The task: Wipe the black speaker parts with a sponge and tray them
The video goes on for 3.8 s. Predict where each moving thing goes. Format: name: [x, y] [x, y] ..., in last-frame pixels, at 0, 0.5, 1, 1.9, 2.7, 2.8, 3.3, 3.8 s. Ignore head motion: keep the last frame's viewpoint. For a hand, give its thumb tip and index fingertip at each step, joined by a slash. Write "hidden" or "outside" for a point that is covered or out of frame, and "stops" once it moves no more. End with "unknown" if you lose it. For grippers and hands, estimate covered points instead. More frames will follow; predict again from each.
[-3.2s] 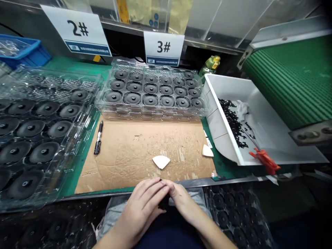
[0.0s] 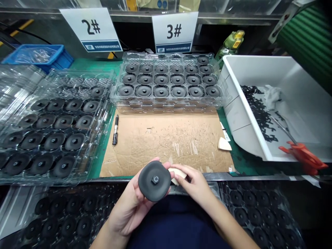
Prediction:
black round speaker part: [155, 181] [150, 179] [151, 175] hidden [148, 176] [149, 177] [149, 179] [149, 181]
white wedge sponge: [177, 174] [167, 168] [182, 165] [137, 168] [186, 167] [186, 170] [138, 176] [164, 182]
left hand: [143, 189]/[156, 161] [144, 188]/[151, 160] [141, 182]/[148, 155] [147, 182]/[154, 162] [132, 183]/[149, 157] [134, 183]/[151, 157] unknown
right hand: [177, 175]/[170, 166] [177, 182]/[160, 174] [183, 163]/[179, 155] [151, 194]/[137, 176] [189, 168]/[182, 157] [187, 169]/[181, 160] [165, 199]/[148, 178] [170, 187]/[156, 178]

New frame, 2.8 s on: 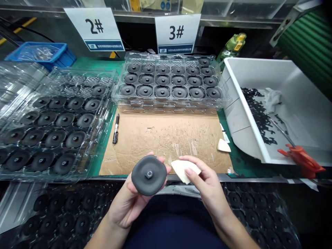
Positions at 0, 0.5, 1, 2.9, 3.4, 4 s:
black round speaker part: [149, 175] [149, 177] [149, 179] [147, 174] [151, 181] [156, 189]
white wedge sponge: [185, 170] [138, 174] [163, 181] [145, 192] [163, 163] [176, 146]
right hand: [186, 169]/[180, 160] [164, 197]/[148, 176] [169, 185]/[155, 177] [157, 201]/[141, 186] [170, 190]/[154, 174] [178, 156]/[169, 145]

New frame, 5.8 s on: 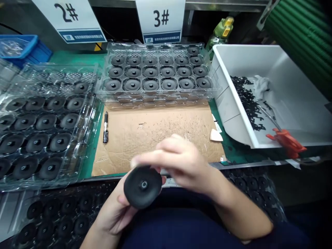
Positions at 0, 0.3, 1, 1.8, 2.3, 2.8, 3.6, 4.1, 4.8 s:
black round speaker part: hidden [143, 185] [137, 176] [131, 166] [146, 177] [146, 193] [129, 174] [132, 177] [130, 182]
white wedge sponge: [136, 163] [163, 166] [125, 178] [135, 188] [156, 168] [116, 183] [156, 144] stops
right hand: [158, 167]/[138, 166] [171, 162]/[163, 155] [158, 176]/[133, 177] [143, 197]/[124, 182] [170, 177]/[152, 164] [143, 182]/[120, 184] [159, 154]/[151, 153] [140, 172]/[134, 164] [129, 189]/[128, 182]

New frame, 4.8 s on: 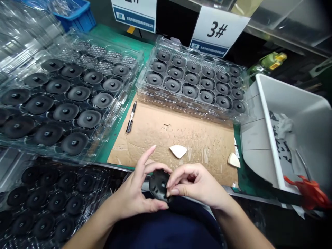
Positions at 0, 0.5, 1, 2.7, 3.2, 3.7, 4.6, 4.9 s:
black round speaker part: [161, 185] [155, 170] [100, 90] hidden [102, 64] stops
red air blow gun: [311, 193] hidden hidden hidden hidden [273, 185] [255, 151] [256, 152]
left hand: [166, 208]/[152, 148] [154, 160]/[151, 169] [102, 68]/[97, 80] unknown
right hand: [172, 197]/[169, 188] [182, 144]/[177, 146] [161, 134]/[152, 134] [213, 159]/[204, 156] unknown

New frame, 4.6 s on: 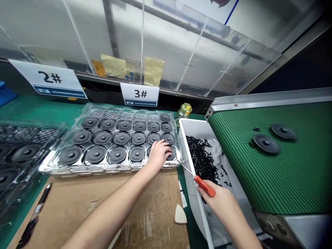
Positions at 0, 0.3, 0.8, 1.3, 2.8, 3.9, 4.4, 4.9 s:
red air blow gun: [204, 186] [205, 187] [192, 204] [182, 165] [180, 151] [185, 148] [188, 150] [187, 152]
left hand: [172, 153]/[171, 152] [171, 153]/[170, 152] [171, 152]/[171, 147] [157, 145]/[157, 136] [158, 134]/[157, 126] [168, 133]/[168, 125] stops
right hand: [200, 186]/[199, 186] [200, 187]/[199, 188] [181, 203]/[180, 197] [178, 169]/[181, 175] [177, 154]/[179, 160] [180, 151]/[182, 158] [182, 153]/[183, 160] [182, 156]/[183, 161]

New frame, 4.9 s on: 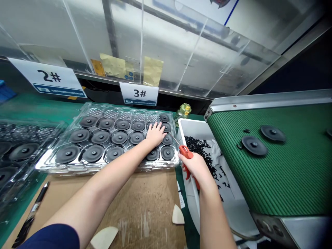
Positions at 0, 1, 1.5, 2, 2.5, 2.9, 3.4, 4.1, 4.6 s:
red air blow gun: [186, 152] [166, 174] [151, 183] [143, 177] [146, 150] [138, 152] [131, 142] [123, 160] [106, 172]
left hand: [166, 135]/[165, 127] [135, 149]/[135, 138] [115, 153]/[115, 141] [110, 154]/[110, 141] [121, 141]/[121, 131] [114, 138]/[113, 128] [108, 134]/[107, 125] [93, 148]/[97, 136] [73, 156]/[75, 142]
right hand: [180, 156]/[181, 162] [163, 178]/[166, 183] [148, 190]/[153, 193] [139, 183]/[143, 187] [141, 155]/[146, 160] [134, 157]/[139, 163] [128, 147]/[132, 152] [120, 166]/[125, 170] [103, 181]/[111, 183]

